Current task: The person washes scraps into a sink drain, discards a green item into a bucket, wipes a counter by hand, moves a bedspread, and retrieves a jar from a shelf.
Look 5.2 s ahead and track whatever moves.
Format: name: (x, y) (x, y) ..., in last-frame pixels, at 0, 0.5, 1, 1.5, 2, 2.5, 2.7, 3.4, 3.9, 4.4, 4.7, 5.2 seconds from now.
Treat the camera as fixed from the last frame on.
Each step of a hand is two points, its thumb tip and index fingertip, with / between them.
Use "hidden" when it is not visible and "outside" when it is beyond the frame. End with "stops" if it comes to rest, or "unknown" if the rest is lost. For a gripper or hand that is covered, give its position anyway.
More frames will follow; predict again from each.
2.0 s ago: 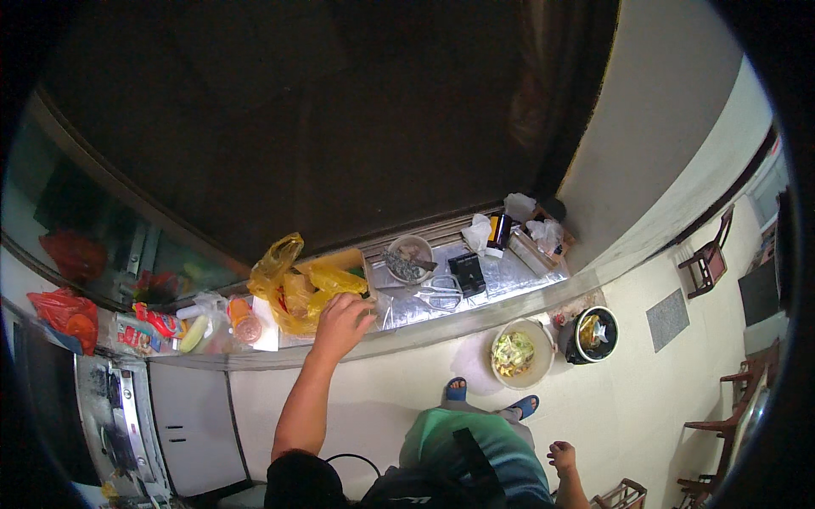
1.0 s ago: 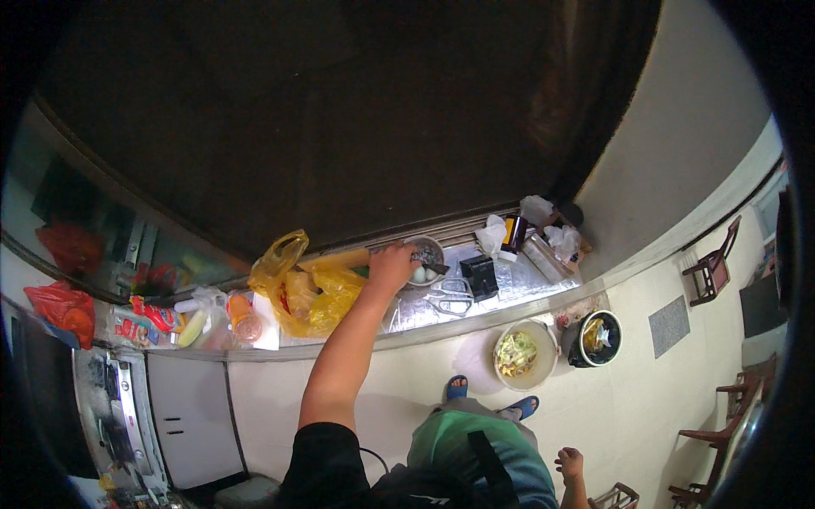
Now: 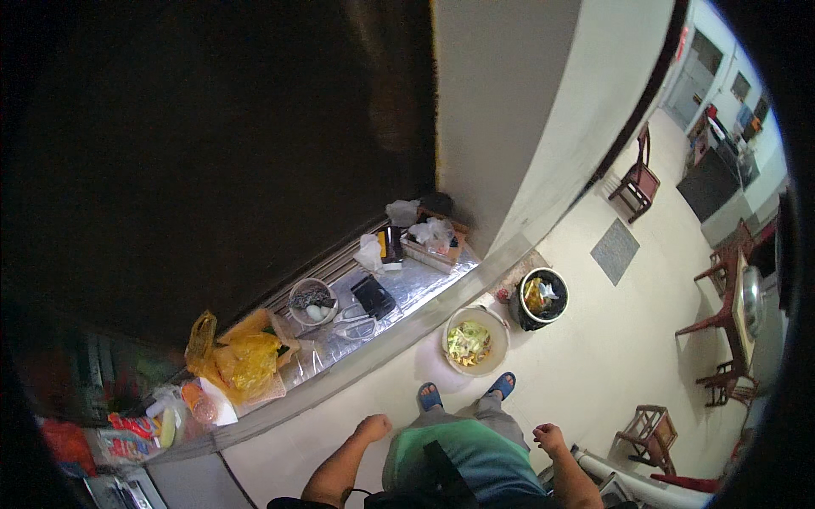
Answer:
left hand: (390, 427)/(387, 426) (416, 420)/(406, 422) (531, 382)/(522, 382) (549, 351)/(538, 354) (625, 259)/(618, 259) (637, 258)/(630, 256) (658, 250)/(653, 249) (678, 238)/(673, 237) (666, 228)/(659, 225) (673, 202)/(668, 202) (683, 186)/(680, 188) (664, 153)/(661, 154)
right hand: (536, 432)/(536, 432) (556, 431)/(556, 435) (614, 434)/(610, 434) (601, 438)/(598, 444) (661, 363)/(659, 367) (665, 355)/(658, 367) (695, 335)/(691, 342) (690, 350)/(688, 355) (713, 263)/(711, 266) (704, 261)/(703, 265) (712, 229)/(710, 234) (703, 210)/(704, 216)

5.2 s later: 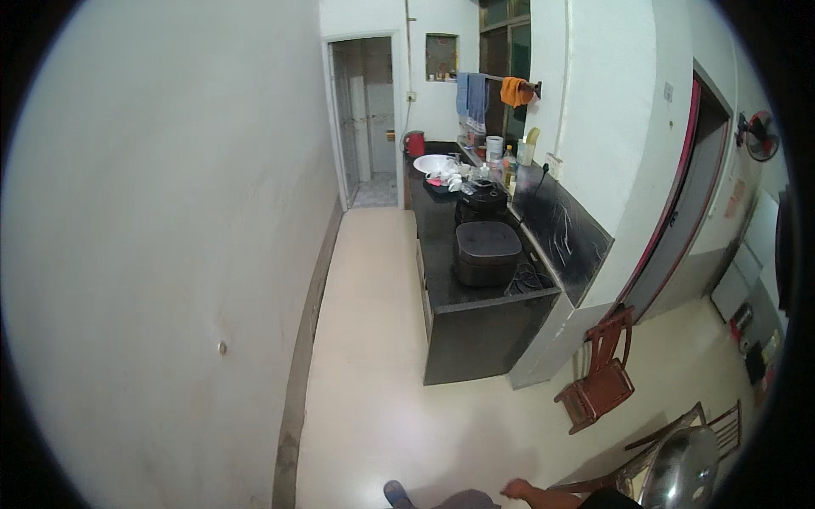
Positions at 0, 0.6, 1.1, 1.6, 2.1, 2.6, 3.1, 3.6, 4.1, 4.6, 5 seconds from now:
left hand: outside (289, 429)/(288, 430) (304, 300)/(299, 308) (302, 245)/(299, 251) (326, 213)/(322, 215) (351, 204)/(351, 206) (373, 177)/(370, 178) (383, 168)/(383, 170) (401, 149)/(397, 151) (415, 136)/(417, 139) (406, 131)/(406, 131)
right hand: (498, 495)/(508, 495) (401, 369)/(407, 374) (398, 274)/(403, 280) (404, 227)/(408, 230) (430, 187)/(436, 189) (444, 195)/(446, 198) (434, 202)/(431, 202) (437, 201)/(436, 200) (423, 190)/(423, 189) (404, 174)/(405, 174) (399, 189)/(401, 190)

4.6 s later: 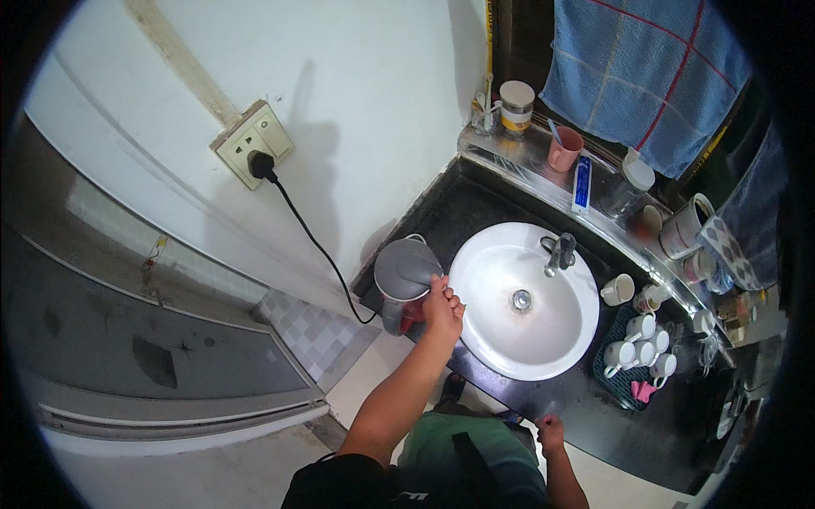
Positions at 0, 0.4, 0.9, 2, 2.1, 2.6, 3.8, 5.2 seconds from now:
grey lid of red electric kettle: (406, 268) (390, 274) (402, 274) (409, 273) (409, 273) (409, 273) (409, 273) hidden
left hand: (436, 278)/(449, 282) (399, 293)/(407, 304) (424, 294)/(434, 304) (471, 386)/(458, 389) (466, 386)/(455, 385) (473, 424)/(463, 418) (645, 458)/(644, 455) unknown
right hand: (536, 422)/(544, 423) (537, 436)/(543, 436) (541, 444)/(547, 442) (521, 466)/(522, 469) (521, 469)/(523, 471) (533, 497)/(534, 499) outside outside

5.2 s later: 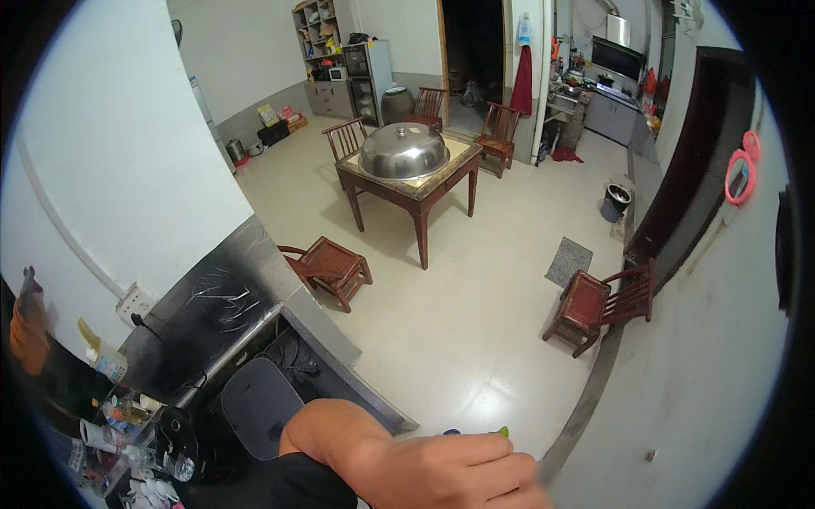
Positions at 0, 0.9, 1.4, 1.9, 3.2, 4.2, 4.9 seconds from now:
left hand: (554, 489)/(529, 508) (485, 181)/(473, 179) (299, 186)/(295, 186) (241, 192)/(236, 189) (286, 207)/(287, 213) (241, 220)/(243, 224) (191, 274)/(195, 277)
right hand: (531, 496)/(533, 498) (561, 326)/(564, 330) (524, 300)/(528, 303) (437, 231)/(441, 231) (316, 160)/(320, 161) (201, 166)/(197, 162) (194, 213)/(195, 213)

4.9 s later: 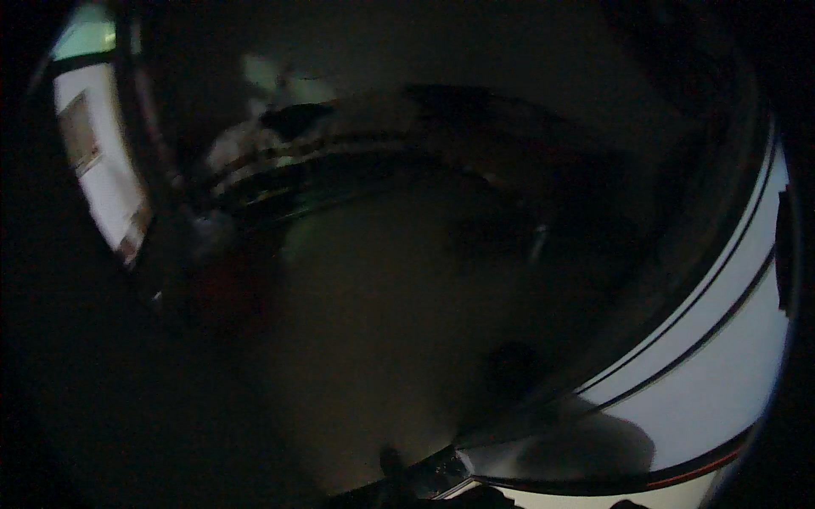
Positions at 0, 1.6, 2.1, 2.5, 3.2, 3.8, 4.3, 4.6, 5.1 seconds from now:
left hand: (358, 486)/(355, 488) (450, 264)/(446, 266) (425, 246)/(423, 249) (429, 182)/(427, 186) (450, 120)/(449, 119) (464, 105)/(459, 103) stops
right hand: (522, 497)/(529, 492) (634, 270)/(634, 272) (520, 251)/(520, 257) (505, 182)/(507, 186) (493, 169)/(494, 172) (485, 151)/(486, 154) (490, 157)/(493, 160) (482, 143)/(484, 147) (490, 154)/(492, 158)

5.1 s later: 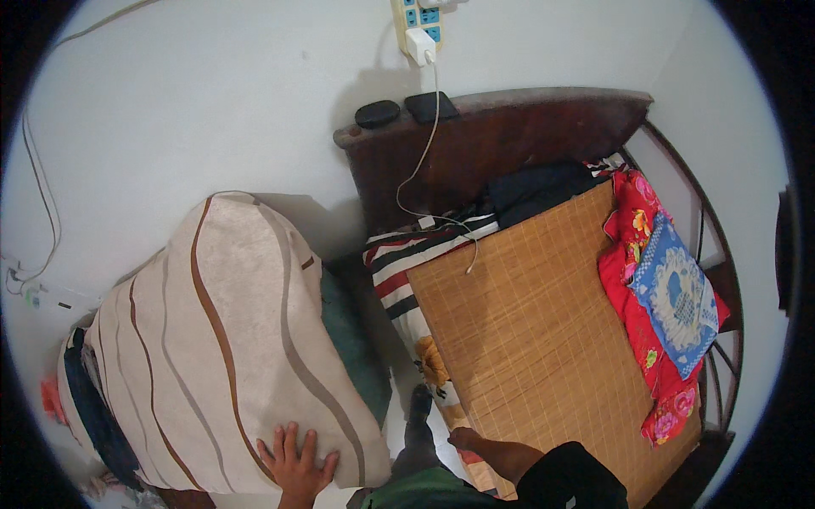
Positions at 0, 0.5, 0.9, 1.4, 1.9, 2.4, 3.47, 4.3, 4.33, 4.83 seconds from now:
left hand: (334, 455)/(311, 439) (337, 456)/(317, 440) (344, 481)/(328, 470) outside outside outside outside unknown
right hand: (447, 441)/(454, 440) (441, 450)/(443, 449) (447, 445)/(449, 440) (405, 487)/(403, 482) (327, 478)/(327, 471) outside/(224, 507) outside outside outside unknown

